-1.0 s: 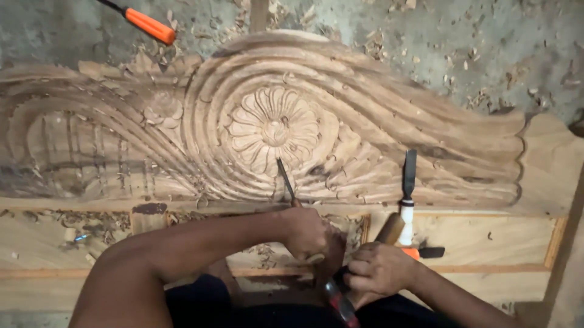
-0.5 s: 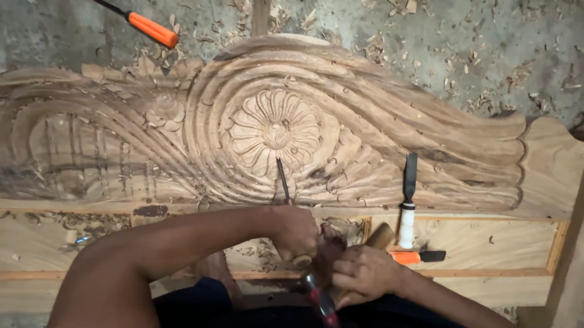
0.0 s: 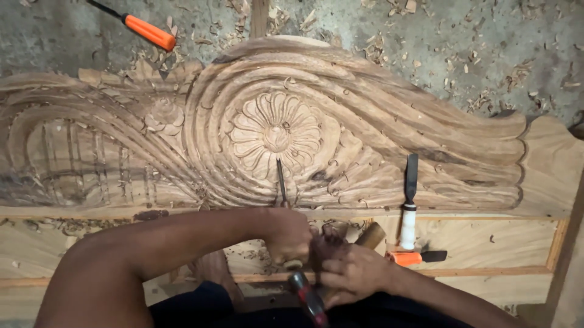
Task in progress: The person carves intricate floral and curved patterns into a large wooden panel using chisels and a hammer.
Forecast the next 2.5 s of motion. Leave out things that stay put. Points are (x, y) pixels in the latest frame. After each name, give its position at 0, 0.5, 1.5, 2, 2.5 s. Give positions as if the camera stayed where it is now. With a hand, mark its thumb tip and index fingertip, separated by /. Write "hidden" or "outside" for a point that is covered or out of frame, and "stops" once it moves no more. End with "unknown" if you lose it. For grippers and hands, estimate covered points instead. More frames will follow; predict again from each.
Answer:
wooden-handled carving chisel: (285, 204) (282, 204) (278, 200) (247, 192) (277, 177)
red-headed hammer with wooden handle: (330, 277) (322, 274) (323, 278) (333, 264) (346, 235)
left hand: (280, 257)/(290, 257) (276, 257)/(286, 256) (268, 252)/(278, 249) (274, 224)/(278, 214) (297, 206)/(293, 200)
right hand: (330, 304)/(331, 277) (324, 302)/(326, 275) (319, 308)/(320, 279) (330, 292)/(328, 264) (337, 257)/(335, 231)

